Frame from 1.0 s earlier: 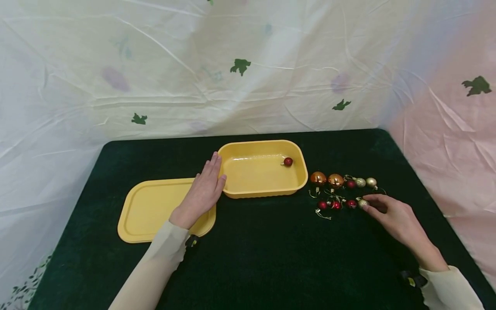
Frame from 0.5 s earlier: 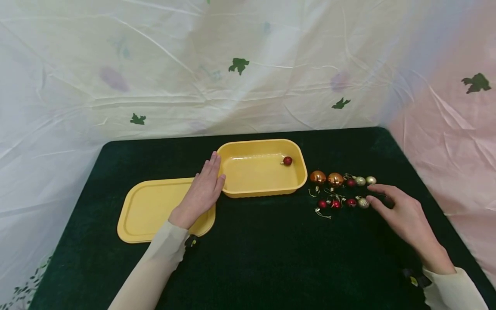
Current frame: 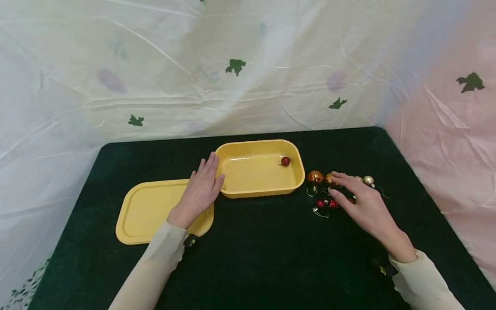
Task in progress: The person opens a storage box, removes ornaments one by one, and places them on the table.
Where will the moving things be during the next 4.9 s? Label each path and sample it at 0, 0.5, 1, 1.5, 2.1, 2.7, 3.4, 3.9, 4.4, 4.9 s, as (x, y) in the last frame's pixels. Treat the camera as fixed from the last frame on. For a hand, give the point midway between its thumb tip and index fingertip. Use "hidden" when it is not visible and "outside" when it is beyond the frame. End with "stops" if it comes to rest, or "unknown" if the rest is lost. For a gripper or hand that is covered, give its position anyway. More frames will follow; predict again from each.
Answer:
small red ball ornament: (285, 161) (285, 161) (285, 161) (285, 161) (286, 161) (286, 161) (287, 157) (290, 162) (288, 174) (286, 189)
left hand: (222, 166) (244, 159) (280, 160) (289, 156) (287, 158) (288, 162) (289, 157) (292, 161) (289, 173) (287, 189)
right hand: (332, 185) (306, 185) (300, 188) (300, 188) unknown

